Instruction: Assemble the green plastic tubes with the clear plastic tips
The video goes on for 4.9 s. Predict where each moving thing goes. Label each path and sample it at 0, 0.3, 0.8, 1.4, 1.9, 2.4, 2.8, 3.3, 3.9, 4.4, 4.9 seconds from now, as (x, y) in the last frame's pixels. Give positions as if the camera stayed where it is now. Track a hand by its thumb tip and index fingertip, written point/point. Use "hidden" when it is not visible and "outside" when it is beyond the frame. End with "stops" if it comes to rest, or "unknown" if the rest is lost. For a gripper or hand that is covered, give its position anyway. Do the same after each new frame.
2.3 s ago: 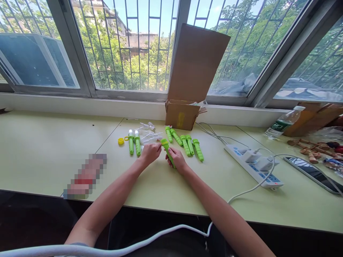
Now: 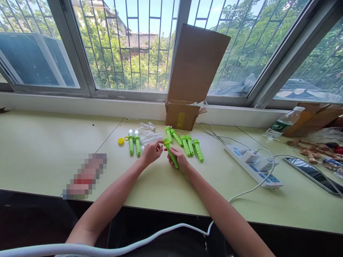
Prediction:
green plastic tube: (171, 153) (170, 147) stops
left hand: (163, 147)/(164, 144) (164, 145)/(164, 144) (166, 144)/(166, 144) (168, 145)/(169, 145) (167, 144)/(169, 147) (157, 141)/(157, 143) (149, 140)/(147, 142) (156, 147)/(152, 147) (155, 147)/(159, 141) (156, 144)/(156, 139) (159, 142)/(157, 138)
right hand: (170, 149)/(165, 150) (167, 151)/(167, 149) (169, 151)/(170, 145) (167, 153)/(165, 147) (166, 153)/(167, 155) (167, 152)/(167, 152) (168, 152)/(167, 151) stops

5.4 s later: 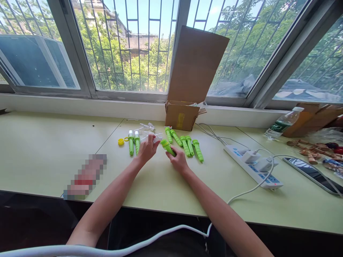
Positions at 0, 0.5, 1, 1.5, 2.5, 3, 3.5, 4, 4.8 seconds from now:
left hand: (159, 142)/(155, 138) (159, 143)/(157, 139) (159, 141)/(159, 136) (157, 141)/(159, 136) (154, 136)/(151, 134) (154, 136)/(150, 135) (159, 138)/(156, 137) (147, 134)/(152, 131) (158, 138)/(158, 141)

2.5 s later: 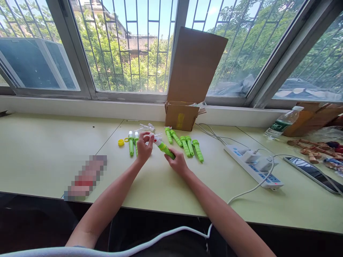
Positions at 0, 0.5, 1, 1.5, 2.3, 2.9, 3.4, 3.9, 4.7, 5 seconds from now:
left hand: (154, 136)/(151, 135) (154, 136)/(150, 135) (159, 139)/(156, 137) (147, 134)/(152, 132) (158, 139)/(158, 141) (155, 137)/(157, 138) (155, 137)/(155, 139) (139, 131)/(152, 132) (159, 140)/(155, 137) (159, 140)/(155, 136)

